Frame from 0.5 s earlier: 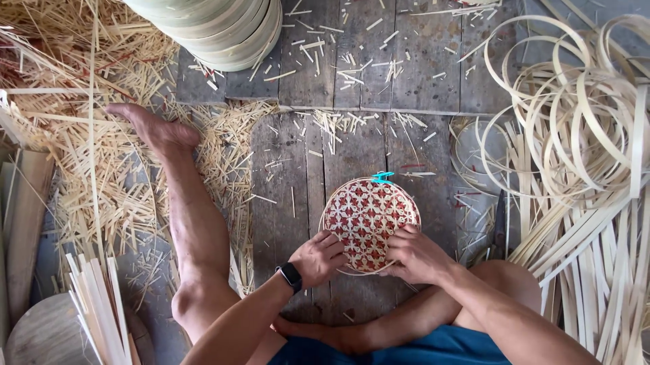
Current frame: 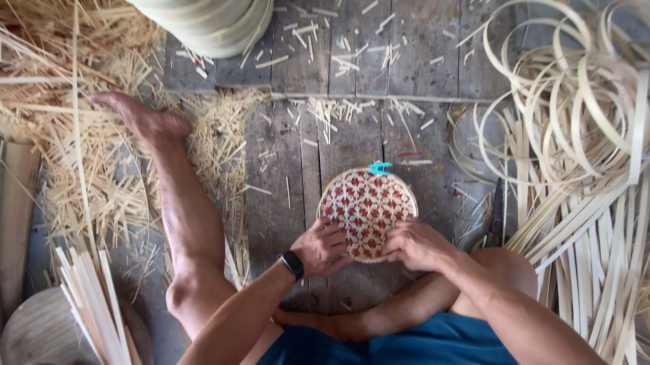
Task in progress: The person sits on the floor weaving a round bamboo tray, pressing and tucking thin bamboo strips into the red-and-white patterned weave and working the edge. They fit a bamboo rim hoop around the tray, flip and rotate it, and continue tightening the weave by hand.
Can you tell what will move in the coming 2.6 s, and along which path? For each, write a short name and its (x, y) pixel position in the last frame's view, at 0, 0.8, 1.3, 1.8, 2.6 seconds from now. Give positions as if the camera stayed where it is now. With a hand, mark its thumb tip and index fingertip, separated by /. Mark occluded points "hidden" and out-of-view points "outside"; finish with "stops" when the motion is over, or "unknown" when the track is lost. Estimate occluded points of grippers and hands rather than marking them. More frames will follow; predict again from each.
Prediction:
round red-and-white woven bamboo tray: (367, 215) (371, 208) (362, 199) stops
left hand: (349, 258)/(344, 248) (346, 258)/(346, 244) (346, 248)/(343, 240) (347, 249)/(344, 241) (360, 249)/(347, 240)
right hand: (393, 262)/(387, 257) (388, 257)/(377, 253) (383, 252)/(382, 248) (379, 251)/(383, 237) (350, 159)/(346, 154)

